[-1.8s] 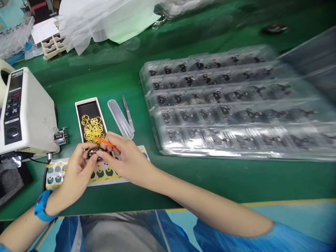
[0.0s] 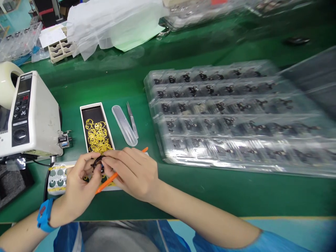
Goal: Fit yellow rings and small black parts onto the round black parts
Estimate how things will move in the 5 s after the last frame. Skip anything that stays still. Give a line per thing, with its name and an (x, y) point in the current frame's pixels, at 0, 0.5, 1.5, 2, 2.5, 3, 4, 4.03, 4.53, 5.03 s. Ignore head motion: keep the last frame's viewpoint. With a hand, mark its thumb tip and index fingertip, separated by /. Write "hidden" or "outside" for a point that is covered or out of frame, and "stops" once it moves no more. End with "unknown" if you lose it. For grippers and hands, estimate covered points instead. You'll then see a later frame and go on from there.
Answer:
orange plastic stick: (121, 172) (125, 163) (123, 173) (126, 152) (132, 162) (122, 161) (119, 162) (119, 162) (119, 162) (122, 160)
round black part: (99, 165) (97, 166) (94, 160) (97, 163) (101, 162) (98, 169) (102, 172) (102, 172) (102, 172) (101, 168)
piece of clear tape: hidden hidden hidden hidden (14, 172) (15, 170) (105, 179) (105, 179) (104, 178) (101, 169)
left hand: (101, 166)/(99, 157) (102, 163)/(95, 162) (104, 162)/(99, 164) (88, 160)/(100, 150) (11, 173)/(36, 168) (8, 169)/(15, 188) (97, 165)/(91, 185) (97, 165)/(91, 185) (95, 165)/(90, 184) (76, 157)/(75, 164)
right hand: (106, 162)/(102, 162) (108, 156)/(106, 161) (105, 162)/(112, 171) (102, 157)/(110, 172) (104, 168)/(117, 175) (105, 169)/(103, 174) (108, 165)/(117, 175) (108, 165)/(117, 175) (108, 166)/(118, 176) (109, 163)/(115, 174)

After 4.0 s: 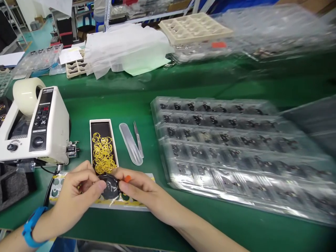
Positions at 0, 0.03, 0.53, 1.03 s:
piece of clear tape: (112, 195) (112, 194) (110, 193) (108, 183)
left hand: (106, 179)/(97, 198) (105, 179)/(98, 198) (103, 179)/(96, 197) (85, 168)/(84, 175)

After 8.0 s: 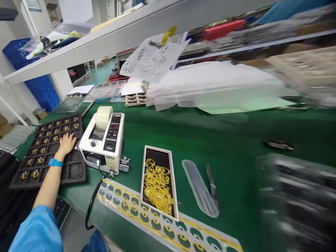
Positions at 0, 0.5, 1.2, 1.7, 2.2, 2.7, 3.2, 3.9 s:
orange plastic stick: hidden hidden outside (249, 235) (214, 248) outside (214, 243) outside
round black part: hidden hidden (170, 189) (169, 185) (168, 186) (180, 197) (174, 194) (162, 198)
yellow ring: hidden hidden (171, 188) (169, 185) (168, 187) (180, 198) (173, 196) (160, 196)
left hand: (76, 141)/(73, 135) (78, 125)/(75, 124) (170, 181)/(166, 170) (171, 187)/(170, 174) (169, 188)/(170, 176) (184, 202)/(186, 188) (174, 199)/(183, 188) (172, 207)/(173, 201)

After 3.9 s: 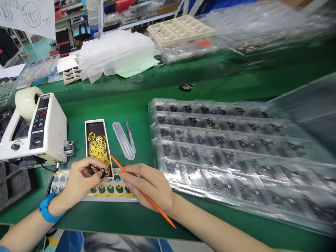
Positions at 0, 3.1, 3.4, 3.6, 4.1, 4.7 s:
orange plastic stick: (143, 192) hidden (138, 182) (151, 182) (101, 162) (109, 158)
round black part: (97, 172) hidden hidden (93, 159) (89, 159) (97, 160)
yellow ring: (96, 170) hidden hidden (94, 159) (90, 159) hidden

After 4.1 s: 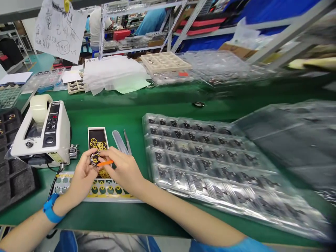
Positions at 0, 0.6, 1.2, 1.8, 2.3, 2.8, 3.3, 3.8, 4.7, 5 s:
orange plastic stick: (106, 163) (113, 160) (122, 155) (156, 109) (161, 119) (112, 165) (118, 160) (119, 167) (129, 154) (127, 160)
round black part: (95, 160) (102, 161) (90, 152) (83, 150) (91, 152) (103, 162) (103, 156) (96, 151) (104, 159) (107, 163)
small black part with disc: hidden hidden hidden hidden hidden hidden (104, 164) (99, 156) (116, 158) (113, 164)
left hand: (100, 166)/(98, 149) (104, 175)/(106, 151) (92, 157)/(91, 145) (89, 158)/(85, 145) (95, 158)/(91, 145) (110, 167)/(105, 170) (104, 162)/(100, 167) (99, 156)/(95, 161) (106, 166)/(108, 152) (110, 171)/(111, 155)
right hand: (104, 157)/(99, 159) (108, 158)/(105, 162) (107, 160)/(109, 164) (158, 116)/(156, 116) (163, 121)/(161, 124) (110, 164)/(104, 164) (109, 168)/(114, 171) (111, 170)/(111, 175) (119, 157)/(117, 164) (116, 163)/(115, 168)

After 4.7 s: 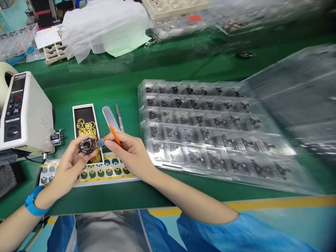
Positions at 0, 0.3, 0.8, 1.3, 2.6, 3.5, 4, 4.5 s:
orange plastic stick: (116, 137) (114, 143) (110, 147) (114, 143) (107, 147) (115, 175) (111, 168) (113, 169)
round black part: (87, 146) (91, 150) (93, 151) (94, 151) (91, 155) (90, 157) (92, 162) (92, 162)
small black part with disc: (101, 142) (97, 150) (95, 150) (95, 151) (93, 154) hidden hidden hidden
left hand: (90, 154)/(91, 138) (95, 158)/(96, 139) (96, 160)/(98, 141) (96, 160)/(98, 140) (96, 155)/(94, 149) (96, 157)/(90, 149) (97, 160)/(93, 153) (93, 162)/(95, 153)
right hand: (103, 142)/(102, 149) (101, 148)/(101, 154) (100, 149)/(99, 155) (100, 149)/(102, 154) (95, 153)/(101, 157) (99, 164)/(92, 168) (98, 158)/(93, 158) (98, 160)/(95, 163)

